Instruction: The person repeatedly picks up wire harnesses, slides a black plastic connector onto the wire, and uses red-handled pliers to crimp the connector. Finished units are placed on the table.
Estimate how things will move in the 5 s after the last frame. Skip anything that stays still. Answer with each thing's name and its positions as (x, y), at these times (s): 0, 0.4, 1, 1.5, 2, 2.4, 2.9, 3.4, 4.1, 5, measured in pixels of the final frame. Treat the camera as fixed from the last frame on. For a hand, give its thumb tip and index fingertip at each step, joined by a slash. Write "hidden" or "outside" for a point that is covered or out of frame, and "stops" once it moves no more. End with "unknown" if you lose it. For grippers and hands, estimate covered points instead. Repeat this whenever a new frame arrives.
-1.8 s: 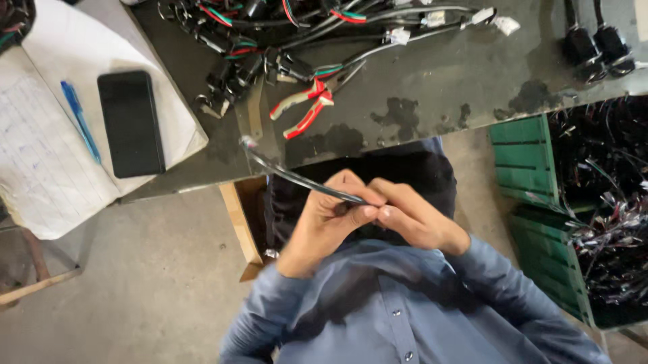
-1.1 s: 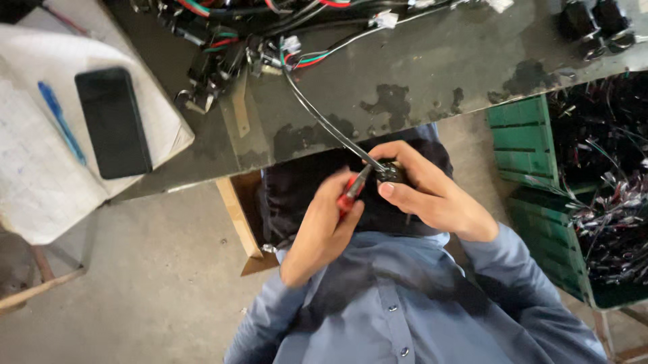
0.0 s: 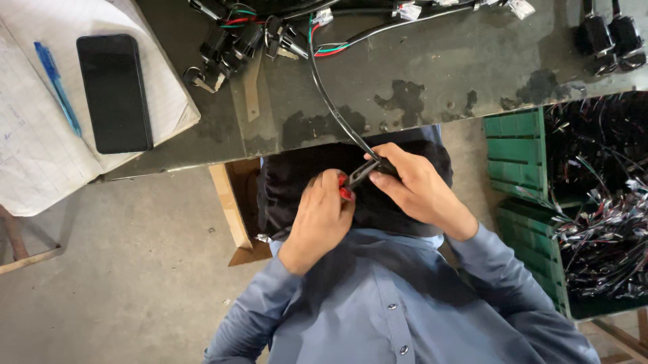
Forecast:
red-handled needle-nose pliers: (350, 183) (353, 187) (359, 180) (354, 127) (363, 77) stops
black key switch with wire harness: (337, 116) (333, 125) (328, 155) (625, 72) hidden hidden hidden hidden hidden hidden
black key switch with wire harness: (364, 34) (364, 34) (364, 34) (364, 34) outside (422, 146) (308, 144) (291, 154) (323, 131) (319, 149)
left hand: (350, 195)/(343, 181) (358, 194)/(348, 178) (367, 187)/(360, 170) (354, 140)/(343, 126) (369, 40)/(375, 31) (378, 184)/(382, 175) (316, 166)/(340, 174) (294, 173)/(319, 187) (358, 175)/(349, 158) (375, 186)/(374, 166)
right hand: (374, 178)/(371, 158) (375, 173)/(379, 147) (382, 198)/(389, 180) (532, 107)/(645, 85) (371, 180)/(383, 152) (424, 156)/(403, 155) (354, 215)/(349, 190) (364, 188)/(368, 172) (359, 186)/(359, 160) (374, 186)/(374, 171)

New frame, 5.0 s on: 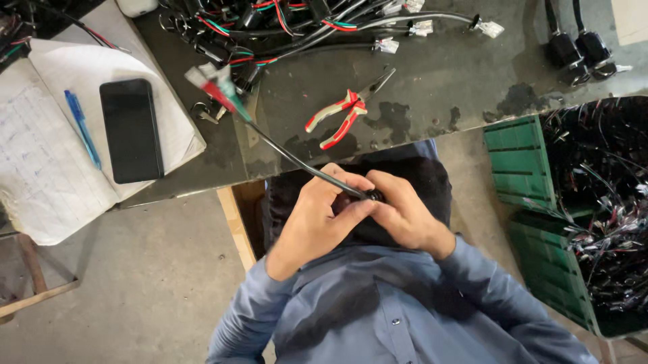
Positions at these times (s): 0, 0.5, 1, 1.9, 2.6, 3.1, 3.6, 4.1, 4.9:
red-handled needle-nose pliers: (351, 104) (351, 104) (340, 147) (347, 196) (353, 199) (348, 195) (335, 130) (334, 120) (332, 95)
black key switch with wire harness: (314, 172) (314, 172) (384, 96) (317, 149) (311, 151) (310, 169) (599, 20) hidden hidden
left hand: (367, 204)/(365, 185) (369, 205)/(375, 195) (354, 159)/(343, 148) (344, 203)/(336, 195) (362, 204)/(351, 195) (356, 206)/(347, 194) (341, 132)/(327, 102) unknown
right hand: (367, 204)/(366, 190) (374, 208)/(370, 214) (395, 168)/(394, 150) (363, 187)/(360, 169) (359, 186)/(367, 166) (366, 206)/(372, 188) (490, 124)/(532, 106) (408, 165)/(421, 139) (365, 211)/(360, 189)

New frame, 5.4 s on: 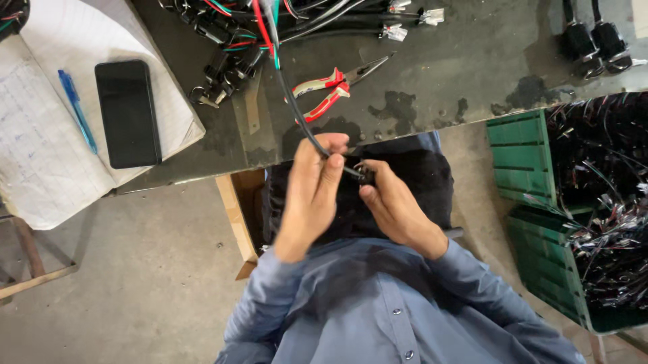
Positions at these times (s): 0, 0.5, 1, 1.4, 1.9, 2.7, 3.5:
red-handled needle-nose pliers: (337, 84) (337, 84) (337, 84) (337, 84) (337, 84) (371, 189) (354, 201)
black key switch with wire harness: (312, 140) (343, 160) (303, 165) (298, 159) (300, 150) (353, 133) (326, 141)
left hand: (335, 157)/(338, 143) (350, 180)/(341, 153) (365, 190)/(368, 172) (362, 188)/(363, 173) (364, 186)/(370, 177) (382, 206)/(376, 190) (359, 208)/(349, 198)
right hand: (358, 186)/(361, 161) (358, 193)/(355, 166) (356, 191)/(360, 174) (362, 190)/(368, 175) (369, 189)/(372, 192) (406, 194)/(396, 166) (374, 187)/(370, 168)

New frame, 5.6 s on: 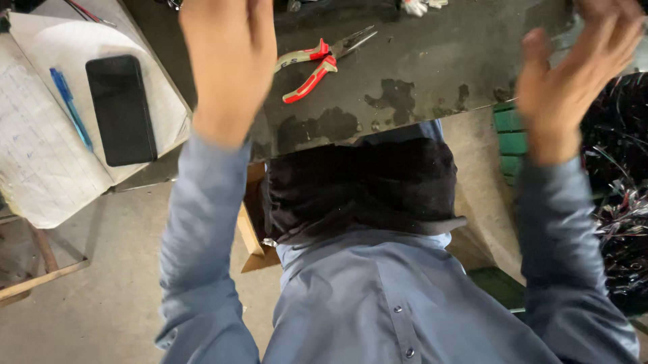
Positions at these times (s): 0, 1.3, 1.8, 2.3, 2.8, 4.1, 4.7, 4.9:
red-handled needle-nose pliers: (324, 57) (324, 57) (324, 57) (324, 57) (324, 57) (324, 57) (354, 192) (363, 179)
black key switch with wire harness: hidden (300, 182) (277, 165) (287, 147) (276, 165) (350, 143) (335, 121) (319, 133)
left hand: outside (316, 186)/(327, 188) (285, 181)/(309, 192) (344, 188)/(332, 172) (337, 193)/(319, 171) (355, 188)/(331, 131) (359, 206)/(356, 191) (376, 185)/(370, 171)
right hand: (532, 41)/(575, 8) (330, 207)/(331, 187) (339, 218)/(337, 199) (346, 200)/(341, 178) (348, 207)/(346, 184) (382, 190)/(367, 176) (386, 184)/(375, 159) (381, 190)/(369, 167)

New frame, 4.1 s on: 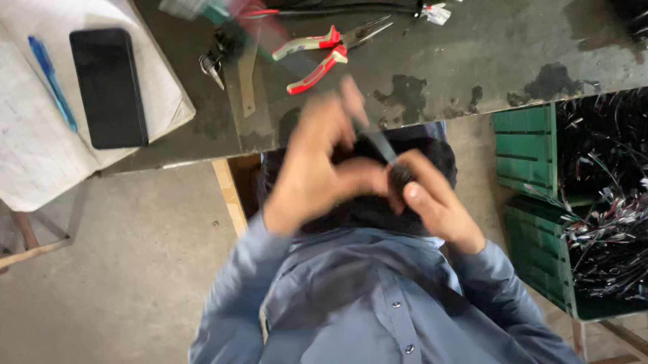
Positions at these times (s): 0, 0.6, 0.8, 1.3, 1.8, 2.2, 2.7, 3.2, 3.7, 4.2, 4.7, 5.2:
red-handled needle-nose pliers: (335, 45) (368, 184) (380, 171) (355, 175) (353, 183) (355, 178) (357, 108) (358, 40) stops
black key switch with wire harness: (370, 131) (355, 105) (337, 117) (334, 109) (328, 108) (327, 114) outside hidden hidden hidden hidden hidden
black key switch with wire harness: (227, 40) (227, 40) (227, 40) (227, 40) (227, 40) (227, 40) (227, 40) outside (411, 159) (352, 131) (381, 116) (387, 160)
left hand: (372, 181)/(350, 116) (371, 198)/(369, 183) (392, 178)/(387, 162) (354, 186)/(345, 173) (364, 192)/(351, 180) (363, 190)/(350, 179) (363, 126)/(344, 107) outside (379, 174)/(375, 189) (348, 152)/(368, 163) (366, 142)/(373, 152) (377, 175)/(378, 194)
right hand: (400, 185)/(384, 167) (405, 179)/(395, 150) (400, 185)/(388, 158) (378, 167)/(378, 147) (378, 166)/(385, 142) (388, 173)/(394, 152) (566, 94)/outside (417, 146)/(443, 117) (399, 170)/(389, 180) (362, 220)/(351, 188) (357, 181)/(362, 166) (422, 175)/(405, 116)

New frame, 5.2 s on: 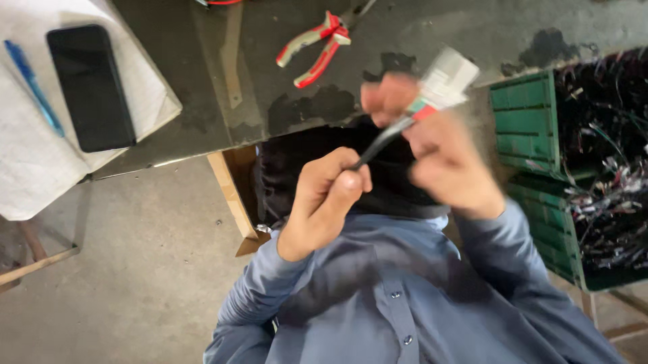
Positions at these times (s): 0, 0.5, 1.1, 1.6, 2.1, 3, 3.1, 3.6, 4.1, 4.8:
red-handled needle-nose pliers: (334, 30) (334, 30) (334, 30) (334, 30) (334, 30) (334, 30) (334, 34) (364, 164) (344, 172) (348, 173)
black key switch with wire harness: (370, 154) (333, 142) (293, 129) (283, 134) (298, 159) (369, 87) (367, 68) (314, 105) (309, 96) (315, 104)
left hand: (358, 170)/(363, 189) (321, 167)/(335, 185) (325, 150)/(307, 127) (333, 160)/(320, 137) (358, 175)/(356, 155) (352, 85)/(299, 29) (354, 43)/(321, 4) (375, 170)/(366, 159) (339, 182)/(331, 171) (362, 179)/(349, 169)
right hand: (397, 168)/(380, 108) (388, 149)/(357, 132) (339, 172)/(338, 146) (346, 175)/(346, 147) (350, 173)/(354, 162) (381, 160)/(378, 134) (385, 144)/(383, 121) (381, 174)/(366, 142) (361, 164)/(359, 144) (357, 166)/(362, 147)

